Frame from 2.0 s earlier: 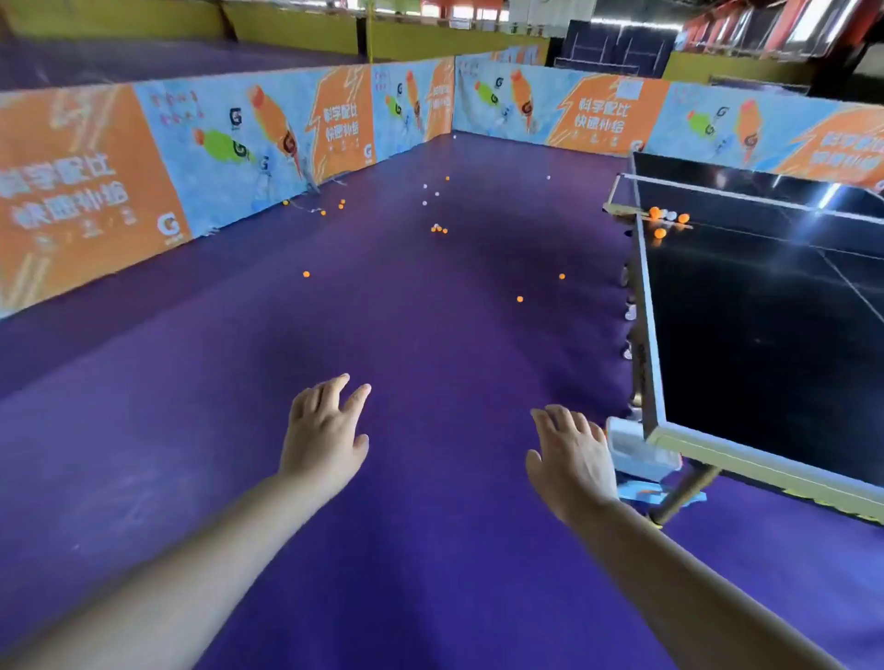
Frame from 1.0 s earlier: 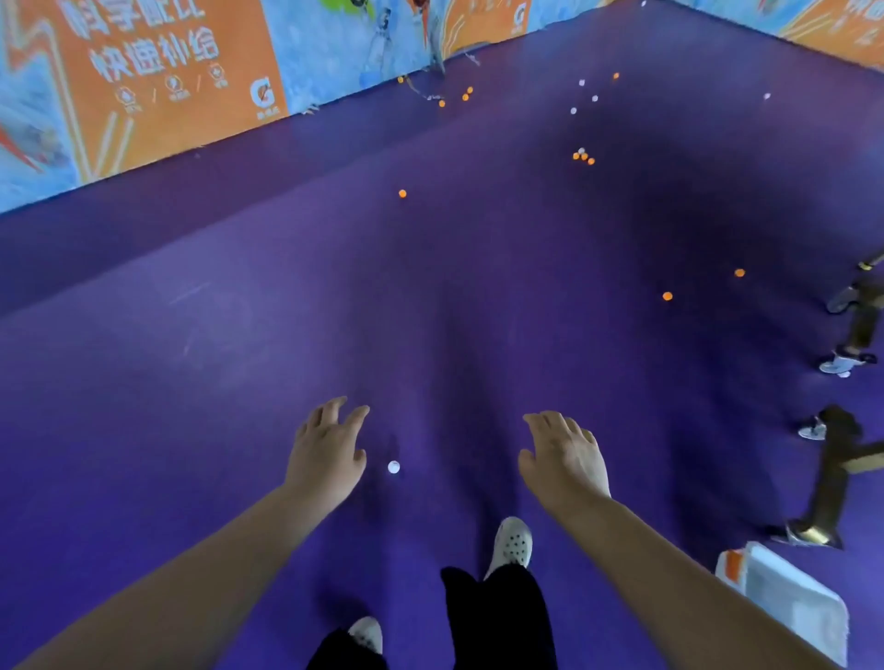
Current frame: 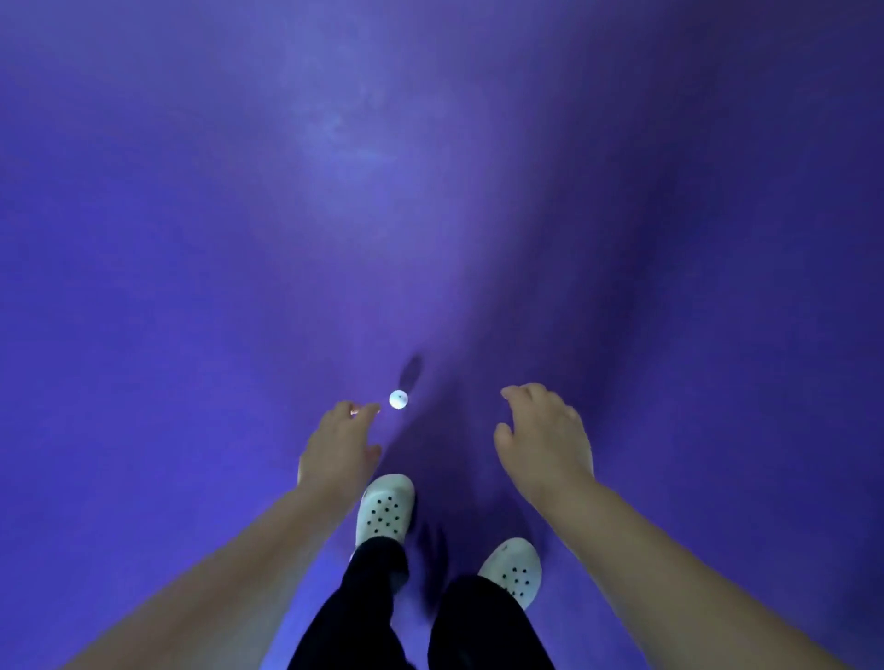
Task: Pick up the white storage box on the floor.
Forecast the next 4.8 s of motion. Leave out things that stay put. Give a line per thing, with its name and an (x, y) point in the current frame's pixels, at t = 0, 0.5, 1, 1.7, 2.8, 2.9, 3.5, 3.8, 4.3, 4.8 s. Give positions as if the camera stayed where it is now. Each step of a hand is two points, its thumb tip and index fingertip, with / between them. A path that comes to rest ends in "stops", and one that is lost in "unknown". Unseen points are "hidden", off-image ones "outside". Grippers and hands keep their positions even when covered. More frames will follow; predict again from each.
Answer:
white ping pong ball: (398, 399) (400, 400) (491, 420) outside outside outside outside outside outside outside
left hand: (368, 442)/(373, 402) (398, 408)/(398, 395) (484, 424)/(499, 408) outside outside outside outside outside outside outside
right hand: (506, 419)/(504, 391) (492, 416)/(496, 392) (563, 461)/(571, 430) outside outside outside outside outside outside outside

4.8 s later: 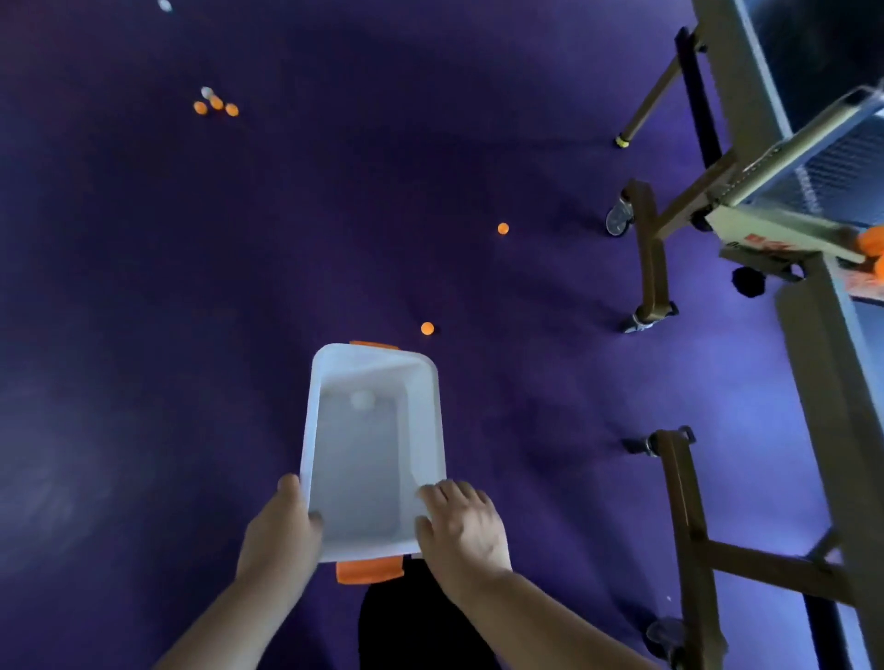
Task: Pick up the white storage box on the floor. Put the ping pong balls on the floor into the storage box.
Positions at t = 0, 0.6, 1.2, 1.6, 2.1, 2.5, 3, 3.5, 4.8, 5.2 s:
white storage box with orange latches: (373, 456) (352, 284) (354, 243) (360, 261) (377, 244) (430, 185) (448, 183) (442, 171) outside outside
white ping pong ball: (362, 399) (355, 239) (362, 205) (368, 228) (384, 212) (439, 152) (457, 152) (448, 141) outside outside
orange ping pong ball: (427, 329) (427, 329) (427, 329) (423, 327) (435, 278) (435, 195) (454, 190) (447, 173) outside outside
orange ping pong ball: (503, 228) (503, 228) (503, 228) (503, 228) (503, 228) (503, 228) (499, 229) (494, 205) outside outside
left hand: (304, 508)/(301, 505) (294, 306)/(295, 301) (315, 250)/(317, 244) (337, 272)/(336, 266) (353, 249)/(351, 244) (409, 180)/(406, 178) (429, 182)/(427, 178) (420, 168)/(418, 164) outside outside
right hand: (427, 530)/(421, 525) (441, 263)/(430, 253) (425, 285)/(420, 275) (425, 313)/(420, 305) (429, 264)/(431, 258) (455, 171)/(457, 164) (496, 213)/(497, 208) (484, 187)/(491, 182) outside outside

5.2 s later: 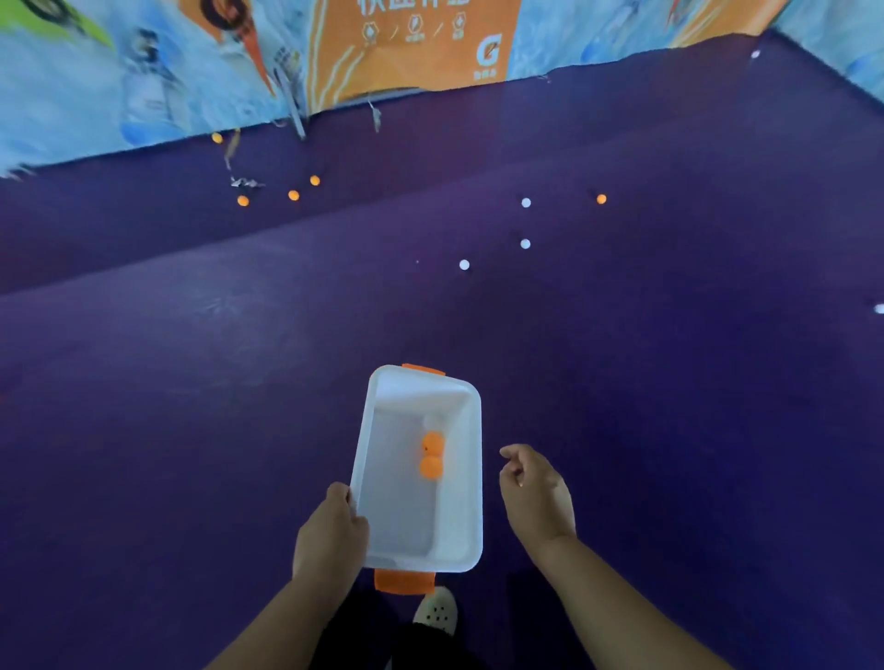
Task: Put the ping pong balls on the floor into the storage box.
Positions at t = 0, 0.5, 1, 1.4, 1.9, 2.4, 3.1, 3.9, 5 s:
white storage box with orange latches: (417, 470) (321, 375) (229, 278) (241, 228) (133, 212) outside outside outside (164, 167)
white ping pong ball: (434, 421) hidden hidden hidden hidden outside outside outside hidden
orange ping pong ball: (432, 443) (299, 323) (185, 210) (205, 149) (59, 124) outside outside outside (103, 87)
orange ping pong ball: (431, 467) (314, 355) (207, 247) (222, 190) (101, 169) outside outside outside (131, 127)
orange ping pong ball: hidden outside outside outside outside outside outside outside (127, 138)
left hand: (347, 518)/(352, 516) (224, 387)/(222, 385) (108, 252)/(108, 246) (127, 183)/(128, 179) outside/(1, 177) outside outside outside (47, 114)/(48, 112)
right hand: (515, 463)/(503, 446) (384, 316)/(379, 307) (280, 234)/(278, 233) (254, 155)/(255, 157) (106, 113)/(109, 118) outside outside outside (136, 98)/(150, 95)

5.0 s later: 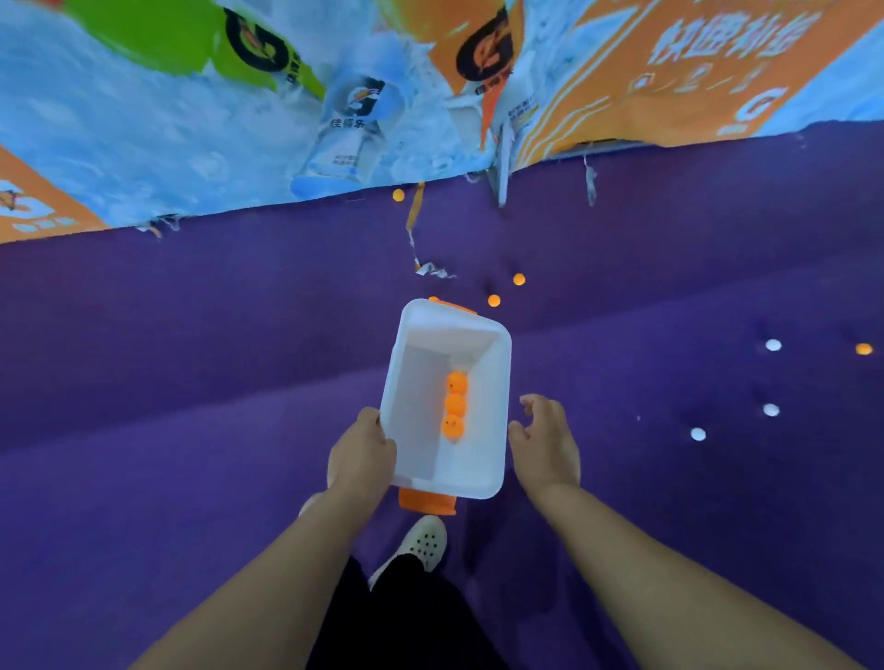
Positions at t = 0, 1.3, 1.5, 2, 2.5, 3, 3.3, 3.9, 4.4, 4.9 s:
white storage box with orange latches: (446, 401) (570, 337) (572, 333) (581, 332) (571, 327) stops
white ping pong ball: hidden hidden (601, 321) (591, 313) (579, 324) stops
orange ping pong ball: (457, 383) (604, 310) (597, 306) (579, 290) hidden hidden hidden hidden hidden hidden
orange ping pong ball: (456, 405) (597, 318) (593, 315) (579, 300) hidden hidden hidden hidden hidden hidden
orange ping pong ball: (453, 427) (582, 335) (581, 330) (570, 307) hidden hidden hidden hidden hidden hidden
orange ping pong ball: (519, 279) (519, 279) (519, 279) (519, 279) (500, 277) (430, 244) hidden hidden hidden hidden
orange ping pong ball: (493, 300) (493, 300) (493, 300) (493, 300) (493, 300) (484, 301) (486, 309) (463, 308) (444, 307) (502, 286)
orange ping pong ball: (434, 300) (434, 300) (434, 300) (434, 300) (434, 300) (434, 300) (434, 300) (434, 300) (434, 300) (502, 274)
orange ping pong ball: (398, 195) (398, 195) (398, 195) (398, 195) (398, 195) (398, 195) (398, 195) (417, 222) (434, 246) (470, 251)
left hand: (378, 440)/(378, 435) (549, 302)/(548, 299) (550, 306)/(547, 302) (540, 288)/(542, 288) (502, 279)/(504, 275) (432, 246)/(434, 246) (398, 215)/(403, 200) (392, 209)/(398, 199) (439, 243)/(438, 240) (475, 253)/(478, 244)
right hand: (518, 420)/(523, 396) (599, 347)/(597, 350) (595, 343)/(592, 347) (592, 336)/(591, 342) (559, 301)/(571, 299) (476, 302)/(476, 290) (483, 316)/(479, 304) (468, 289)/(463, 288) (430, 301)/(433, 287) (495, 269)/(505, 270)

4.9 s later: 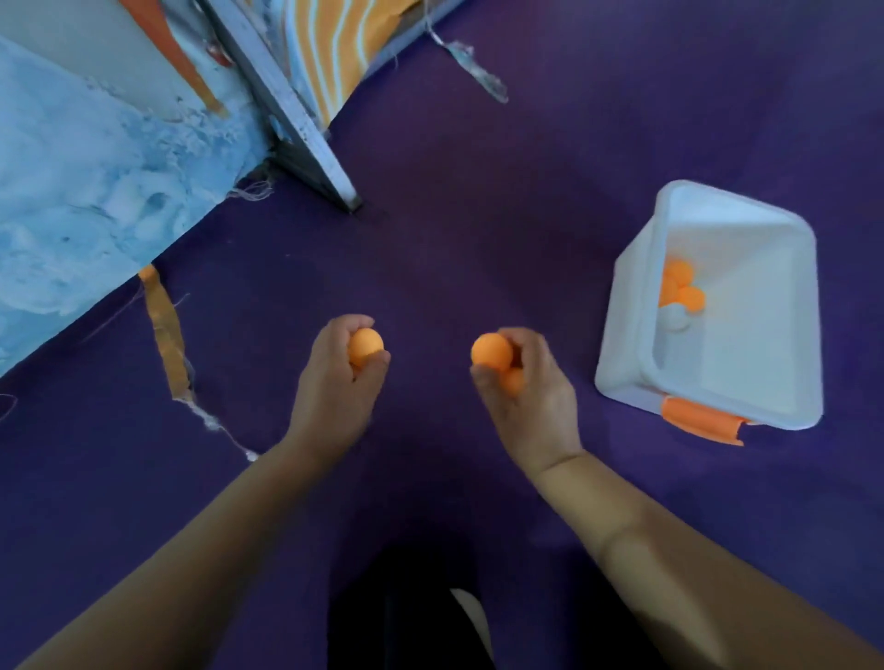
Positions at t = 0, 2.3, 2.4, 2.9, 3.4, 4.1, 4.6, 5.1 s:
white storage box with orange latches: (713, 307) outside outside outside outside outside outside outside
white ping pong ball: (674, 318) (840, 326) (842, 332) (844, 340) (875, 350) outside stops
left hand: (384, 349)/(374, 319) outside outside outside outside outside outside outside
right hand: (476, 362)/(494, 335) outside outside outside outside outside outside outside

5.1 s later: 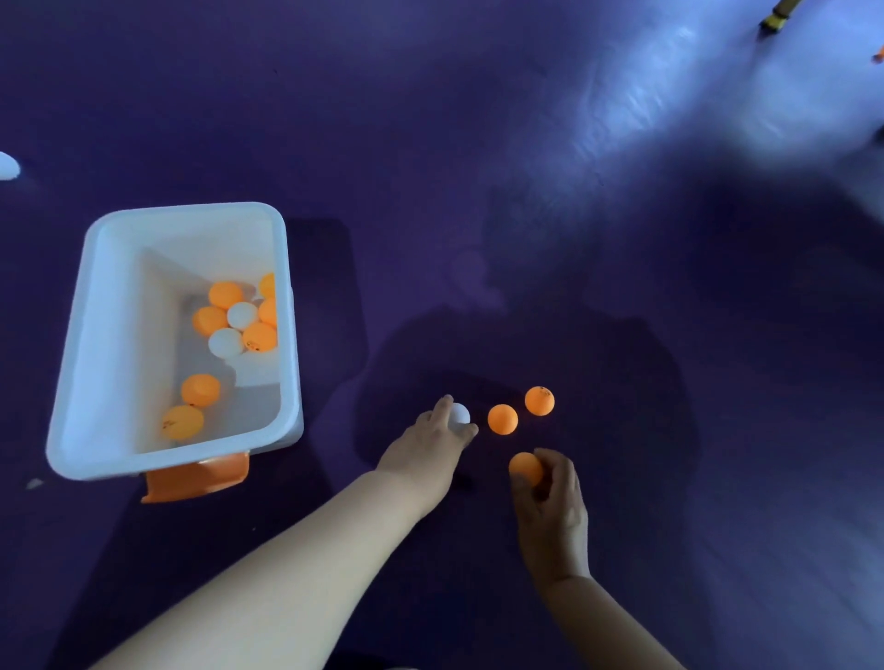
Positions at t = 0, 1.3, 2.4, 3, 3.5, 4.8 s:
white storage box with orange latches: (177, 344) (177, 344) (160, 337) (166, 329) (59, 147) (11, 70)
white ping pong ball: (242, 316) (242, 316) (229, 313) (231, 338) (157, 197) (121, 94)
white ping pong ball: (225, 343) (225, 343) (212, 338) (214, 366) (125, 238) (70, 151)
white ping pong ball: (457, 416) hidden hidden hidden (92, 241) (14, 127)
orange ping pong ball: (526, 468) (179, 402) hidden hidden hidden hidden
orange ping pong ball: (503, 419) (503, 419) (217, 319) hidden hidden hidden
orange ping pong ball: (539, 401) (530, 396) (259, 293) hidden hidden hidden
white ping pong ball: (7, 166) (7, 166) (7, 166) (7, 166) (7, 166) outside
left hand: (438, 454)/(475, 414) (282, 393)/(270, 355) (271, 401)/(258, 413) (261, 407)/(244, 432) outside outside
right hand: (517, 469)/(529, 455) (520, 395)/(521, 379) (213, 270)/(240, 242) (239, 300)/(263, 296) (138, 71)/(156, 73) (61, 39)/(60, 45)

